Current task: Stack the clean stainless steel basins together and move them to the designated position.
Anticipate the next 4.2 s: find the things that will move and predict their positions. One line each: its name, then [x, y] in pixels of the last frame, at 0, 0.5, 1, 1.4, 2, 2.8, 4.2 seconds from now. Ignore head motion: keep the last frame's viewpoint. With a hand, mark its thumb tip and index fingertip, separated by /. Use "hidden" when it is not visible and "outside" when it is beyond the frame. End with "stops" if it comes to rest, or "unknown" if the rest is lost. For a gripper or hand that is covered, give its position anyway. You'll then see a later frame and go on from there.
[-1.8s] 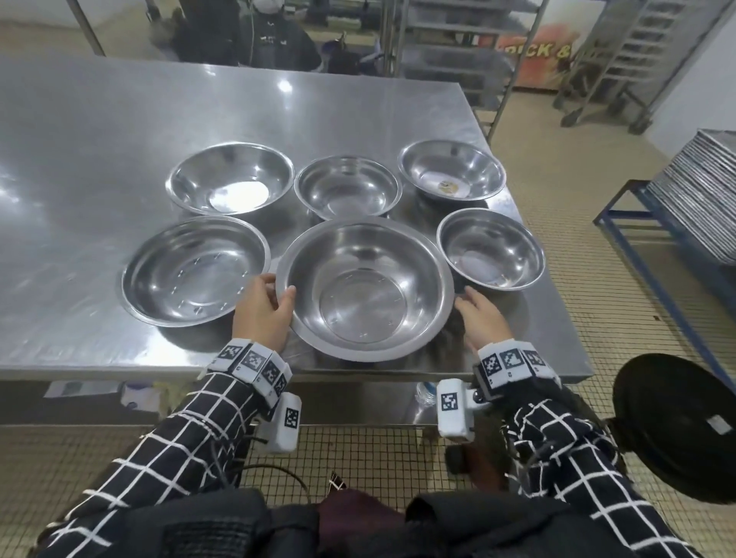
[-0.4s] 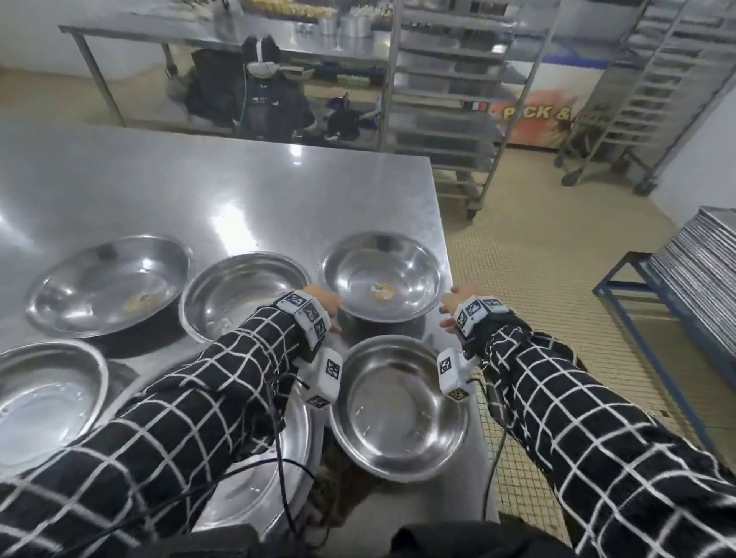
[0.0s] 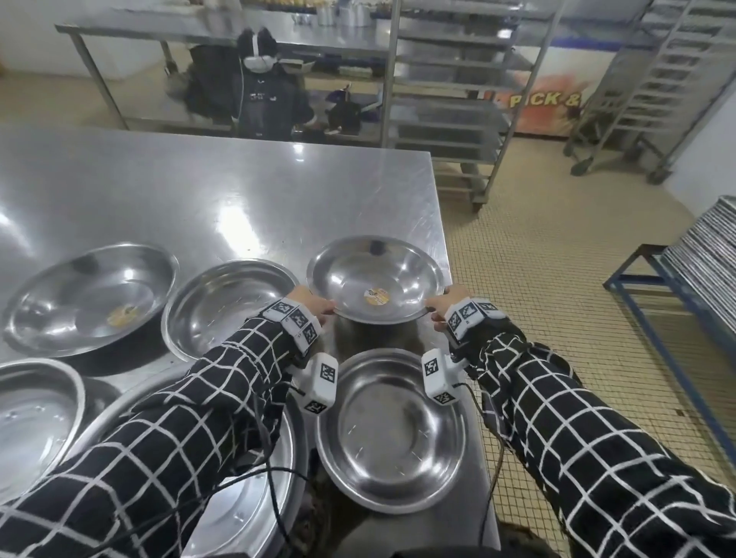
steel basin with sticker: [376, 280] [283, 324] [164, 492] [180, 483] [191, 475] [191, 475] hidden
steel basin with sticker: [91, 299] [91, 299] [91, 299] [91, 299] [91, 299] [96, 284] [182, 482]
left hand: [335, 305]/[328, 310] [179, 346]/[175, 348] [35, 539]/outside [59, 528]/[33, 514] outside [15, 313]/[13, 321] outside
right hand: [425, 305]/[430, 299] [360, 374]/[360, 355] [244, 552]/[245, 526] [253, 535]/[274, 485] [79, 372]/[81, 372] [121, 315]/[126, 312] outside

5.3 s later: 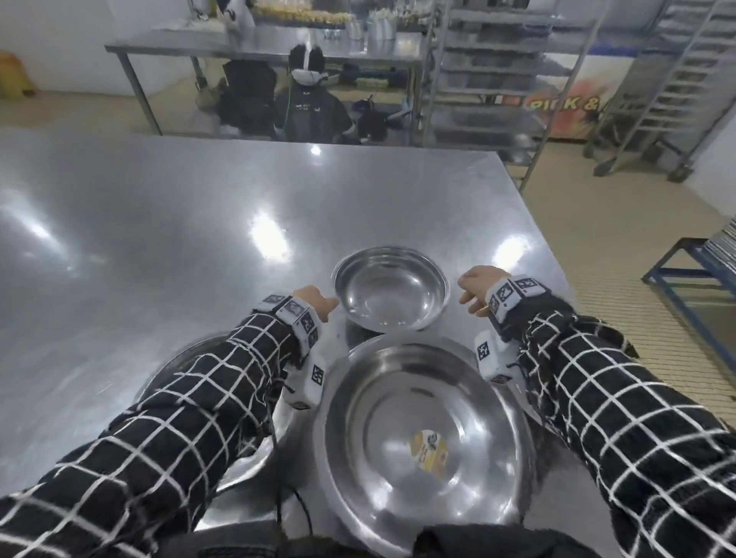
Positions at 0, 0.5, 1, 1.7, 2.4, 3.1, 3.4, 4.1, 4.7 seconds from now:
medium steel basin: [391, 289] [386, 270] [417, 275] [427, 437] [419, 432] [419, 432] [419, 432] [419, 432] hidden
medium steel basin with droplets: [195, 374] [195, 374] [195, 374] [195, 374] [195, 374] [213, 410] [222, 389] [418, 415] [423, 429]
left hand: [338, 299]/[329, 317] [347, 284]/[338, 285] [361, 289]/[347, 291] [360, 456]/[332, 448] [242, 477]/[228, 471] [152, 448]/[137, 436] [152, 427]/[144, 414] [339, 425]/[324, 424] [352, 451]/[337, 449]
right hand: [460, 281]/[460, 282] [446, 278]/[442, 272] [493, 296]/[490, 276] [521, 454]/[518, 437] [453, 490]/[447, 474] [267, 444]/[285, 429] [279, 433]/[293, 415] [503, 478]/[509, 454] [496, 475]/[515, 458]

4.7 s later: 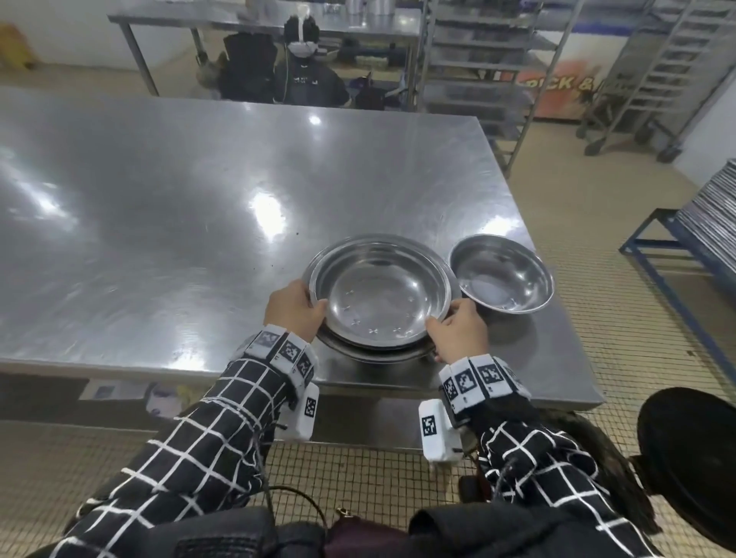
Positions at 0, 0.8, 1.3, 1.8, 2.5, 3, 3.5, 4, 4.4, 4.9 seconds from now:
large wide-rimmed steel basin: [377, 316] [377, 316] [377, 316] [377, 316] [377, 316] [377, 316] [373, 344] [361, 529] [378, 545] [370, 459]
small steel basin: [501, 274] [501, 274] [503, 274] [527, 252] [389, 275] [376, 290] [371, 319] [352, 480] [371, 506] [368, 442]
left hand: [324, 298]/[313, 299] [474, 295]/[463, 302] [484, 292]/[472, 305] [505, 272]/[494, 277] [340, 280]/[328, 284] [329, 300]/[302, 276] [322, 340]/[297, 320] [285, 525]/[260, 523] [319, 542]/[287, 532] [343, 455]/[330, 456]
right hand: [428, 318]/[444, 310] [559, 315]/[556, 314] [554, 285]/[547, 296] [574, 275]/[569, 270] [443, 272]/[443, 289] [424, 299]/[458, 285] [423, 338]/[459, 322] [423, 501]/[454, 468] [432, 524]/[461, 493] [393, 447]/[410, 444]

